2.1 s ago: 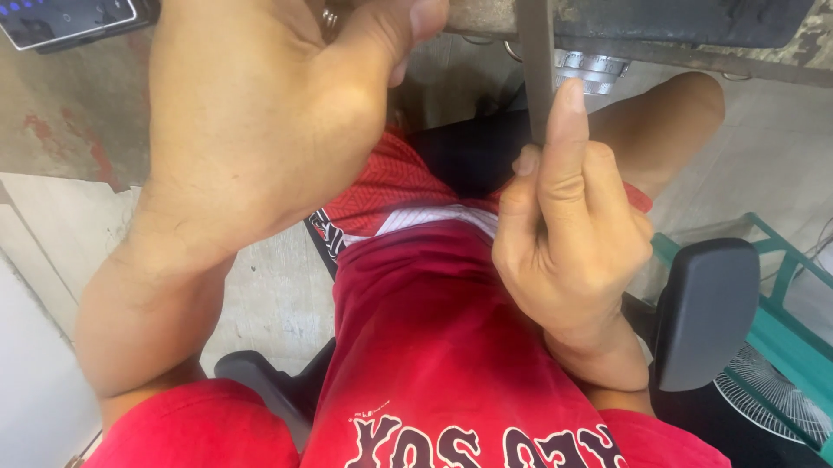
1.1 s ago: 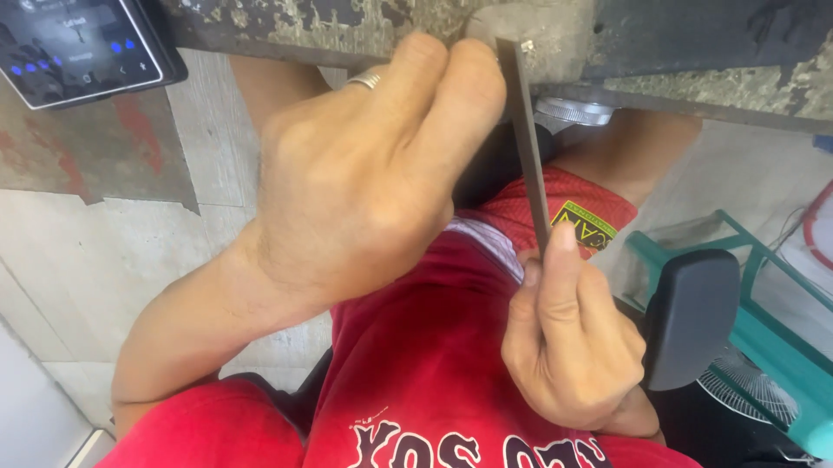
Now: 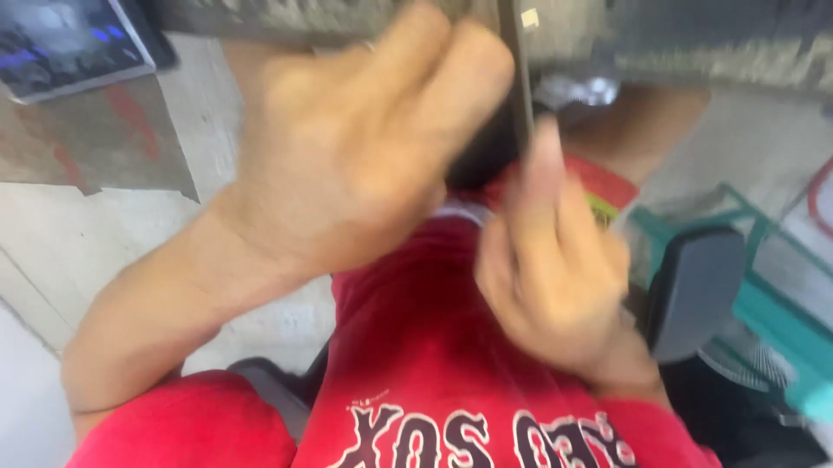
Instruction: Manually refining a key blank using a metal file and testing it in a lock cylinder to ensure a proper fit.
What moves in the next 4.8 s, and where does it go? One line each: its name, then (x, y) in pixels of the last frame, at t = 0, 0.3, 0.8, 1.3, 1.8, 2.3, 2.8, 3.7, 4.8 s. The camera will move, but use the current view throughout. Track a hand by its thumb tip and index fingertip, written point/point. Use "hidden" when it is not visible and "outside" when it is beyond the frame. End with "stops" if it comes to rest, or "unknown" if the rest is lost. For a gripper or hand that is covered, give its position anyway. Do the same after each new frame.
flat metal file with black handle: (521, 91) (567, 56) (527, 146) (533, 137) (539, 128) (528, 92) (600, 66) (589, 77) (556, 135)
left hand: (417, 58)/(460, 75) (386, 65)/(482, 37) (447, 24)/(473, 27) (463, 47)/(470, 59) (389, 88)/(487, 45) (429, 47)/(477, 59) unknown
right hand: (513, 193)/(547, 146) (565, 137)/(599, 85) (541, 232)/(561, 194) (517, 144)/(549, 79) (554, 217)/(575, 182) (539, 184)/(561, 136) (588, 130)/(644, 86) (578, 149)/(617, 81) (580, 222)/(596, 188)

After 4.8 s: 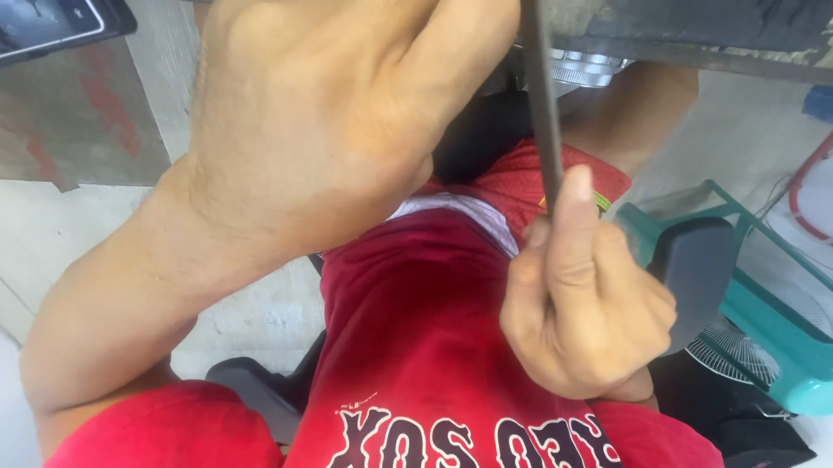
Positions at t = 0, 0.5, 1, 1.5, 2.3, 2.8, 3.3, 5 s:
flat metal file with black handle: (545, 124) (539, 142) (562, 75) (523, 133) (545, 104) (518, 43) hidden outside
small brass key: hidden outside hidden hidden hidden hidden hidden (720, 189)
left hand: (402, 8)/(485, 4) (449, 19)/(466, 27) (399, 4)/(466, 18) (392, 18)/(447, 48) unknown
right hand: (570, 215)/(587, 180) (555, 229)/(569, 201) (560, 148)/(595, 90) (548, 225)/(558, 197) (548, 176)/(586, 138) (538, 141)/(551, 59) (764, 12)/outside (779, 203)/(785, 181)

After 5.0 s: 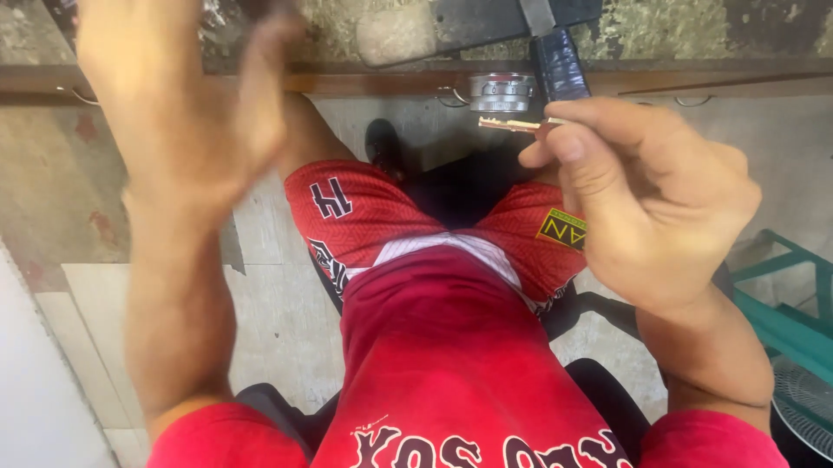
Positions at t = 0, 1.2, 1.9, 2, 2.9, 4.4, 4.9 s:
small brass key: (523, 126) (491, 184) (472, 197) (461, 192) hidden hidden hidden
silver padlock: hidden (466, 178) (439, 185) (444, 188) (411, 220) (428, 209) (414, 220)
left hand: (277, 6)/outside (458, 185)/(448, 169) (438, 192)/(425, 177) (441, 188)/(431, 176) (431, 234)/(418, 209) (402, 173)/(393, 171) (429, 237)/(420, 238)
right hand: (561, 127)/(562, 113) (503, 190)/(508, 167) (457, 226)/(489, 180) (464, 206)/(494, 186) (442, 216)/(455, 224) (433, 229)/(449, 197) (448, 240)/(442, 200)

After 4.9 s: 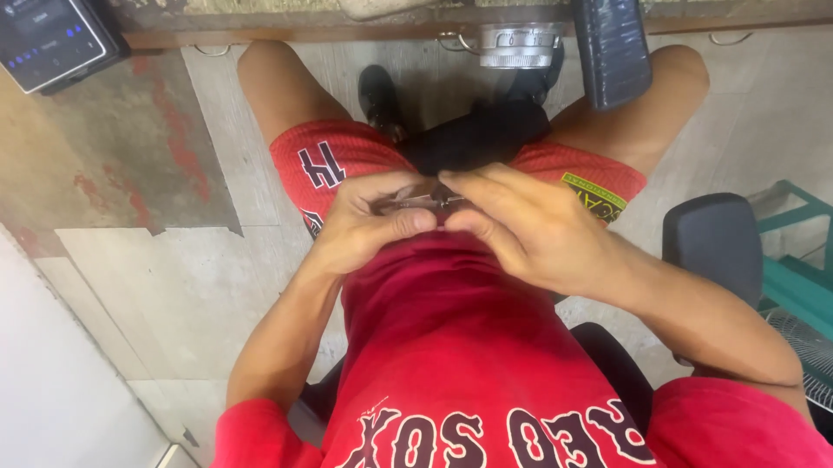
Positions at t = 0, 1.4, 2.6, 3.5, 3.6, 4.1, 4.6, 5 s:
small brass key: hidden (457, 273) hidden (431, 279) (431, 279) (434, 281) (438, 282) (533, 205)
silver padlock: (416, 200) (428, 273) (425, 257) (417, 278) (436, 239) (432, 252) (420, 286) (233, 119)
left hand: (433, 219)/(424, 218) (451, 299)/(431, 268) (420, 251)/(408, 246) (418, 298)/(412, 288) (423, 237)/(436, 216) (419, 262)/(432, 247) (403, 284)/(426, 263) (239, 132)/(217, 74)
right hand: (457, 225)/(449, 178) (469, 275)/(478, 279) (447, 273)/(468, 283) (432, 290)/(445, 275) (448, 242)/(475, 256) (444, 264)/(453, 249) (440, 296)/(452, 279) (566, 210)/(546, 196)

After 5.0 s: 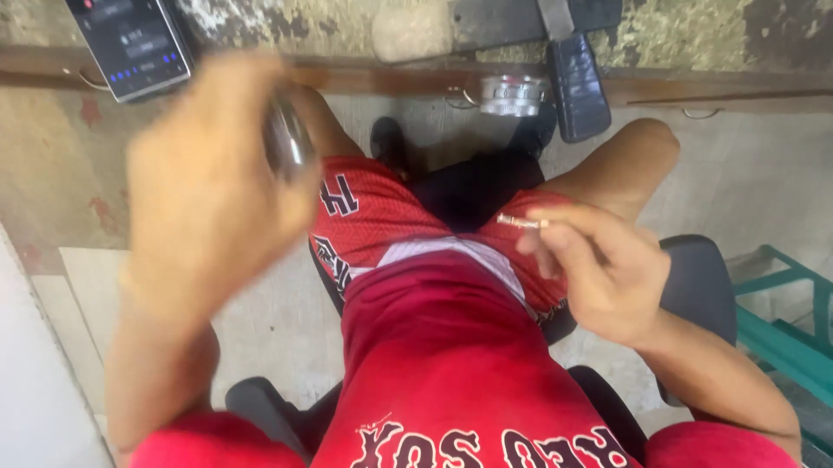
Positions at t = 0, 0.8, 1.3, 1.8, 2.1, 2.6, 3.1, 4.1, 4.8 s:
flat metal file with black handle: (564, 36) (564, 36) (564, 36) (553, 49) (590, 34) (508, 100) (492, 84) (524, 76) (499, 127)
small brass key: (526, 222) (519, 185) (464, 126) (409, 125) (394, 84) (393, 35) (395, 33) stops
silver padlock: (285, 133) hidden hidden hidden hidden outside stops
left hand: (289, 142)/(282, 96) (519, 209)/(523, 176) (440, 145)/(444, 121) (377, 133)/(384, 122) (349, 97)/(372, 78) (360, 46)/(371, 21) (343, 55)/(377, 28) (355, 57)/(379, 27) (366, 62)/(379, 27)
right hand: (554, 227)/(537, 215) (543, 195)/(532, 196) (578, 173)/(582, 151) (536, 66)/(556, 14) (603, 64)/(595, 4) (516, 167)/(532, 131) (497, 150)/(491, 142) (509, 146)/(531, 103) (498, 161)/(505, 127)

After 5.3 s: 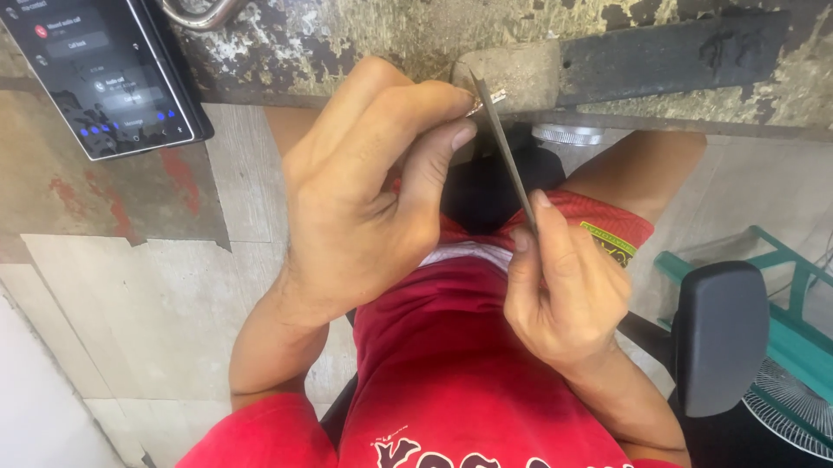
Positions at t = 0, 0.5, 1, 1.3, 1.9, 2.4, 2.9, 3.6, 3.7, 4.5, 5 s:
flat metal file with black handle: (517, 182) (511, 197) (511, 199) (507, 201) (518, 202) (514, 203) (547, 193) (557, 180) (561, 180) (567, 185) (532, 206)
left hand: (459, 116)/(462, 106) (457, 116)/(459, 117) (453, 115)/(463, 116) (458, 115)/(466, 117) (431, 114)/(470, 107) (442, 115)/(473, 108) (434, 129)/(478, 112) (453, 124)/(479, 125) (452, 123)/(479, 125) (423, 136)/(471, 109) (422, 124)/(472, 110)
right hand: (530, 230)/(543, 199) (525, 246)/(540, 210) (526, 253)/(539, 214) (518, 259)/(537, 217) (529, 252)/(546, 217) (528, 252)/(543, 216) (560, 247)/(543, 226) (551, 236)/(556, 195) (557, 236)/(553, 188) (559, 238)/(550, 206) (541, 258)/(565, 221)

